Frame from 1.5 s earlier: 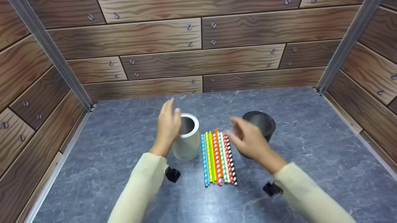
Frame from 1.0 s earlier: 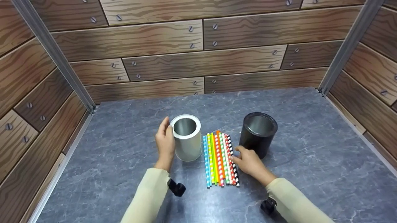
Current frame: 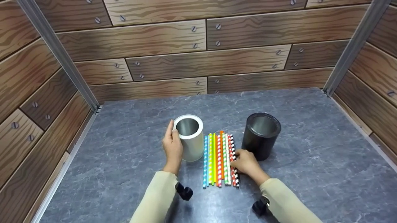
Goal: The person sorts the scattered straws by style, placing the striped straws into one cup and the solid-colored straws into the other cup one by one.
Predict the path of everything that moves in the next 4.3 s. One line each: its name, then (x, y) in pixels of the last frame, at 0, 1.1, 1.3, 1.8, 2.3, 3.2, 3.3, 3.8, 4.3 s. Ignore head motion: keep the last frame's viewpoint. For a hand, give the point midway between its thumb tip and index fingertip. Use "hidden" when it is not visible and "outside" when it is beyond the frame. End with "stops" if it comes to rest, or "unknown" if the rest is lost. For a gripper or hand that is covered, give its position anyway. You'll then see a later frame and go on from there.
black and white striped straw: (234, 160) (223, 122) (220, 107) (215, 98) (204, 108) (200, 114) (200, 114) (198, 116) (198, 117)
right hand: (237, 161) (226, 126) (223, 114) (217, 104) (208, 113) (204, 120) stops

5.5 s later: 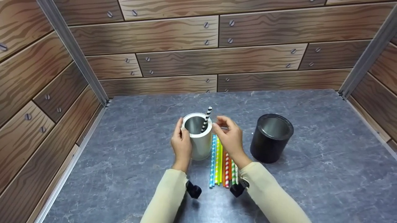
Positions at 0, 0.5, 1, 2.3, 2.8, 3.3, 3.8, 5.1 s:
red straw with white dots: (239, 149) (239, 149) (239, 149) (238, 163) (232, 160) (225, 153) (221, 139) (218, 121)
right hand: (221, 124) (235, 133) (242, 141) (242, 144) (237, 139) (234, 130) (236, 117) (239, 116)

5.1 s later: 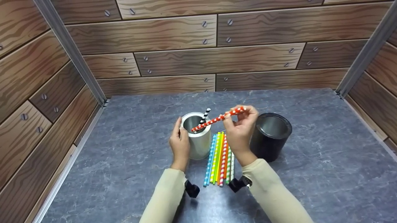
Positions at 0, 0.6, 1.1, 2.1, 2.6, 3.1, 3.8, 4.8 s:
red straw with white dots: (217, 120) (209, 125) (205, 127) (198, 128) (203, 128) stops
right hand: (238, 115) (224, 121) (216, 125) (205, 130) (210, 128) (222, 127) (232, 135) (238, 142)

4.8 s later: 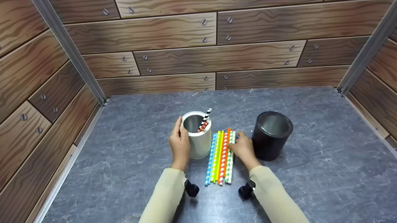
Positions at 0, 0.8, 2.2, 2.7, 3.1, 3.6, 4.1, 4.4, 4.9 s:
white patterned straw: (232, 157) (233, 157) (230, 144) (229, 139) (230, 130) (230, 118) (229, 111) (227, 113) (220, 117)
right hand: (238, 141) (239, 143) (236, 130) (236, 121) (239, 113) (245, 101) (248, 102) (246, 106) (237, 115)

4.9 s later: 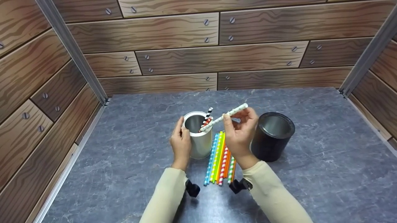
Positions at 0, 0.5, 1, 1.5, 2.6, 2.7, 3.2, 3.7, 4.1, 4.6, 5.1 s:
white patterned straw: (223, 118) (215, 122) (209, 121) (206, 122) (205, 126) stops
right hand: (239, 115) (227, 118) (215, 121) (211, 124) (208, 130) (208, 130) (217, 126) (228, 128) (234, 136) (239, 143) (238, 148)

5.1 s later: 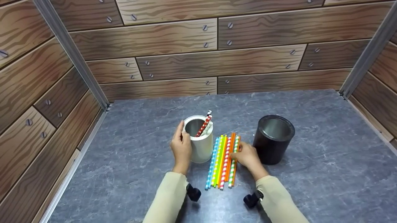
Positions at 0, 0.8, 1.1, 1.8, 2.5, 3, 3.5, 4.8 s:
green and white striped straw: (234, 161) (233, 160) (235, 160) (236, 158) (233, 146) (230, 130) (229, 111) (209, 124)
right hand: (239, 151) (237, 153) (239, 151) (240, 148) (237, 135) (237, 119) (238, 103) (217, 124)

